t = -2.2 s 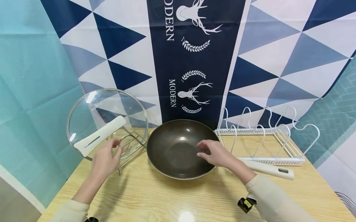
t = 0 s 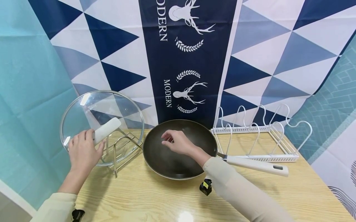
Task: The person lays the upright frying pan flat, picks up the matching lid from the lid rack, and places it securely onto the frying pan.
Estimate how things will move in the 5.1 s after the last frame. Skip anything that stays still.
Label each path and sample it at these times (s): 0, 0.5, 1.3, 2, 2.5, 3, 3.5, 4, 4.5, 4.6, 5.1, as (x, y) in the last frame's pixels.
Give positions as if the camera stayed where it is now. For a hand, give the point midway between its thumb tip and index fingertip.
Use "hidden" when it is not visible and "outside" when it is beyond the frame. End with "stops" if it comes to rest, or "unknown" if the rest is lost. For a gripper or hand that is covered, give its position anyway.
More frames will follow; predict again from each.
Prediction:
right hand: (168, 141) (159, 138) (154, 133) (148, 133) (140, 136) (135, 136) (131, 137) stops

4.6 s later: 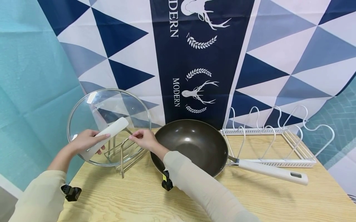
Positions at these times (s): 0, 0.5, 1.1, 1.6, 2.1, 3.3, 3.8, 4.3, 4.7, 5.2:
glass pan lid with white handle: (110, 127) (109, 127) (108, 127) (102, 122) (100, 118) (96, 98) (99, 94) (106, 95) (110, 96) (116, 100)
left hand: (113, 138) (113, 138) (113, 140) (109, 138) (106, 135) (103, 124) (106, 123) (110, 124) (113, 128) (117, 131)
right hand: (136, 138) (137, 139) (137, 140) (137, 139) (137, 137) (150, 118) (156, 113) (166, 103) (170, 105) (173, 106)

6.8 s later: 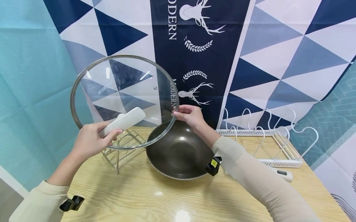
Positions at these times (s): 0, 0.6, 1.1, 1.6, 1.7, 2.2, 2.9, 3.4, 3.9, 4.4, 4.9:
glass pan lid with white handle: (125, 102) (128, 102) (131, 103) (134, 105) (135, 105) (140, 106) (146, 108) (150, 108) (152, 109) (156, 111) (158, 113)
left hand: (125, 127) (126, 133) (128, 134) (131, 135) (131, 136) (135, 136) (141, 136) (143, 137) (147, 136) (150, 136) (152, 137)
right hand: (180, 111) (183, 112) (185, 114) (189, 116) (189, 116) (194, 117) (199, 119) (202, 120) (204, 121) (206, 122) (208, 122)

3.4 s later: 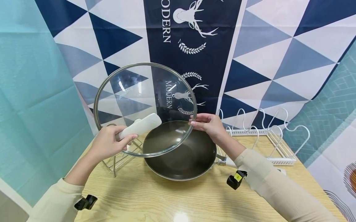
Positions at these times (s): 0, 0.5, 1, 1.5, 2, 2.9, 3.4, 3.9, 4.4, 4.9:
glass pan lid with white handle: (145, 110) (148, 110) (151, 112) (153, 114) (154, 117) (156, 122) stops
left hand: (139, 139) (143, 138) (146, 137) (148, 138) (150, 139) (150, 144) (153, 143) stops
right hand: (197, 121) (199, 122) (201, 122) (203, 123) (204, 123) (204, 126) (208, 129) (216, 137) (226, 147) (236, 149)

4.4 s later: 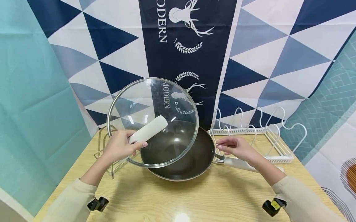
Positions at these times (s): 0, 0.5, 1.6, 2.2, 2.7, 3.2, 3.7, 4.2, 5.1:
glass pan lid with white handle: (153, 123) (154, 125) (157, 130) (159, 131) (160, 133) (161, 135) (164, 138) (165, 140) (167, 143)
left hand: (149, 142) (150, 142) (151, 145) (153, 144) (154, 144) (155, 143) (155, 146) (156, 146) (158, 142)
right hand: (224, 146) (234, 148) (242, 164) stops

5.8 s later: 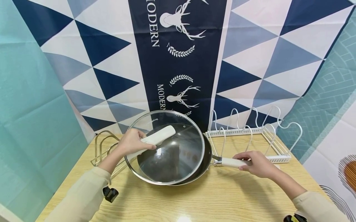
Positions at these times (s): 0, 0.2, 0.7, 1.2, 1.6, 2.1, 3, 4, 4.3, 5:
glass pan lid with white handle: (164, 147) (166, 147) (167, 148) (168, 149) (169, 149) (171, 149) (173, 152) stops
left hand: (156, 147) (157, 147) (159, 146) (161, 147) (161, 147) (163, 147) (164, 149) stops

